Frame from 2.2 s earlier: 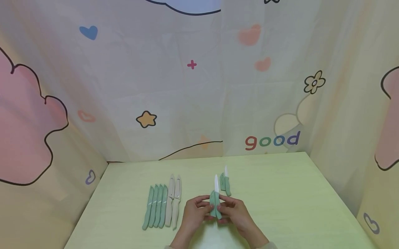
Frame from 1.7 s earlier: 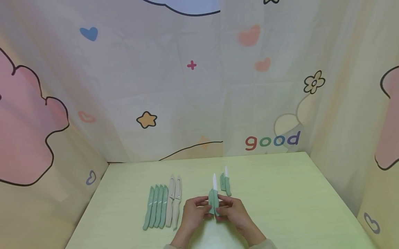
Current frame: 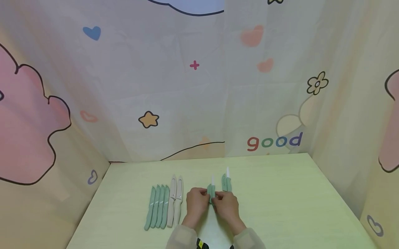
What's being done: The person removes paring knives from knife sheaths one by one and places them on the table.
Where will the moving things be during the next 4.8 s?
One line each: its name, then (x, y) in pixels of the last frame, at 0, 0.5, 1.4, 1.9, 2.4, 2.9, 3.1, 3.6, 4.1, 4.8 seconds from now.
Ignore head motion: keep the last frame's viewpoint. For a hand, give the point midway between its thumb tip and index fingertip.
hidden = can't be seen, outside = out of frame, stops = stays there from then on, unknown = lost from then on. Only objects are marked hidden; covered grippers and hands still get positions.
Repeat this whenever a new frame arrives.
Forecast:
small green paring knife with white blade: (213, 190) (213, 186) (213, 182) stops
small green knife sheath: (209, 193) (209, 190) (209, 185) stops
left hand: (208, 189) (209, 187) (209, 182) (208, 181) (207, 180) (208, 181) (208, 181) (205, 182) (206, 188) (188, 194)
right hand: (214, 191) (213, 190) (215, 189) (215, 187) (214, 186) (213, 184) (213, 184) (216, 184) (211, 192) (201, 196)

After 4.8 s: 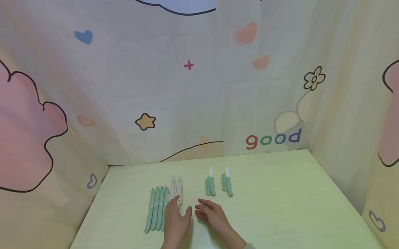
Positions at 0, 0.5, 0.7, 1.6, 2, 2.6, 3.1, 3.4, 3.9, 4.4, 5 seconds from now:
cream-handled steel paring knife: (180, 203) (180, 204) (180, 204) (185, 205) (186, 205) (188, 206) (193, 205) (195, 204) (201, 206) (207, 207) (212, 208)
cream knife sheath: (180, 189) (180, 189) (180, 189) (182, 190) (185, 190) (184, 192) (190, 190) (193, 188) (198, 189) (204, 190) (210, 191)
left hand: (187, 195) (184, 199) (186, 200) (189, 201) (187, 201) (188, 202) (192, 203) (195, 204) (203, 205) (208, 207) (213, 207)
right hand: (200, 197) (191, 200) (190, 201) (193, 200) (194, 200) (196, 200) (198, 202) (198, 204) (203, 204) (208, 205) (214, 206)

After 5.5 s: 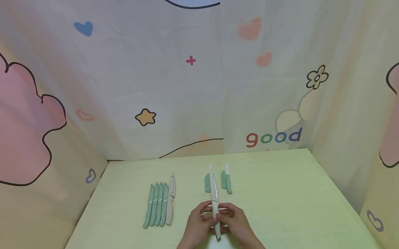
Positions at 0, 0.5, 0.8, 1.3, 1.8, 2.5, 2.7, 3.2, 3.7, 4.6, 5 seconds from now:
left hand: (216, 205) (216, 203) (217, 204) (217, 204) (216, 205) (216, 204) (216, 204) (216, 204) (216, 204) (213, 199) (213, 191)

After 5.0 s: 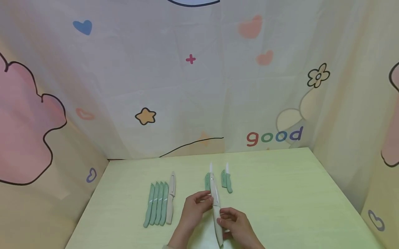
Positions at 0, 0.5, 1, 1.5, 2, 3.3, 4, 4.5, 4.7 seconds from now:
cream-handled steel paring knife: (216, 210) (217, 211) (217, 212) (217, 215) (217, 218) (216, 226) (215, 228) (218, 225) (218, 223)
cream knife sheath: (214, 192) (215, 193) (215, 193) (214, 192) (212, 191) (205, 185) (199, 183) (204, 187) (205, 189)
left hand: (213, 190) (215, 188) (215, 189) (214, 187) (213, 187) (205, 181) (199, 179) (203, 182) (205, 184)
right hand: (217, 209) (218, 212) (219, 213) (218, 217) (217, 220) (217, 228) (217, 230) (220, 227) (220, 226)

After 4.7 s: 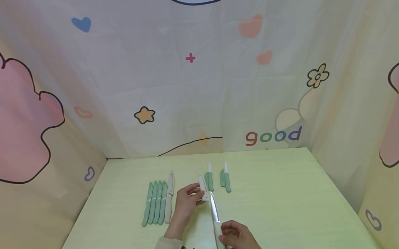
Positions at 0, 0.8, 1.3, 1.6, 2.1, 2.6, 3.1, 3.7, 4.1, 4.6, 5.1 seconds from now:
cream-handled steel paring knife: (217, 223) (221, 215) (221, 210) (222, 208) (223, 206) (225, 205) (227, 205) (231, 205) (237, 202) (243, 197) (246, 189)
cream knife sheath: (204, 188) (210, 195) (212, 198) (214, 201) (215, 205) (219, 209) (220, 208) (223, 210) (227, 206) (233, 199) (239, 192)
left hand: (204, 184) (211, 191) (212, 195) (213, 196) (215, 200) (218, 203) (220, 205) (223, 204) (226, 202) (232, 196) (237, 191)
right hand: (219, 225) (222, 217) (222, 211) (222, 208) (223, 206) (225, 205) (227, 205) (230, 205) (236, 203) (242, 198) (246, 191)

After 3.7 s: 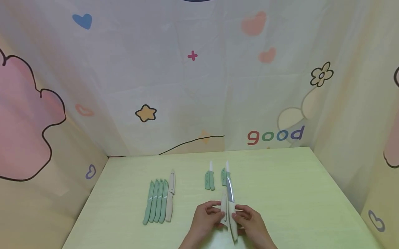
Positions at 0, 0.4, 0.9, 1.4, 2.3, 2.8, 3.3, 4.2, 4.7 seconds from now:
cream-handled steel paring knife: (232, 204) (238, 201) (245, 196) (247, 189) (249, 182) stops
cream knife sheath: (224, 209) (228, 205) (235, 198) (240, 191) (241, 183) stops
left hand: (224, 203) (228, 201) (234, 196) (239, 190) unknown
right hand: (232, 204) (237, 203) (243, 198) (247, 190) (249, 183) (249, 182) (248, 181) (250, 181) (232, 188)

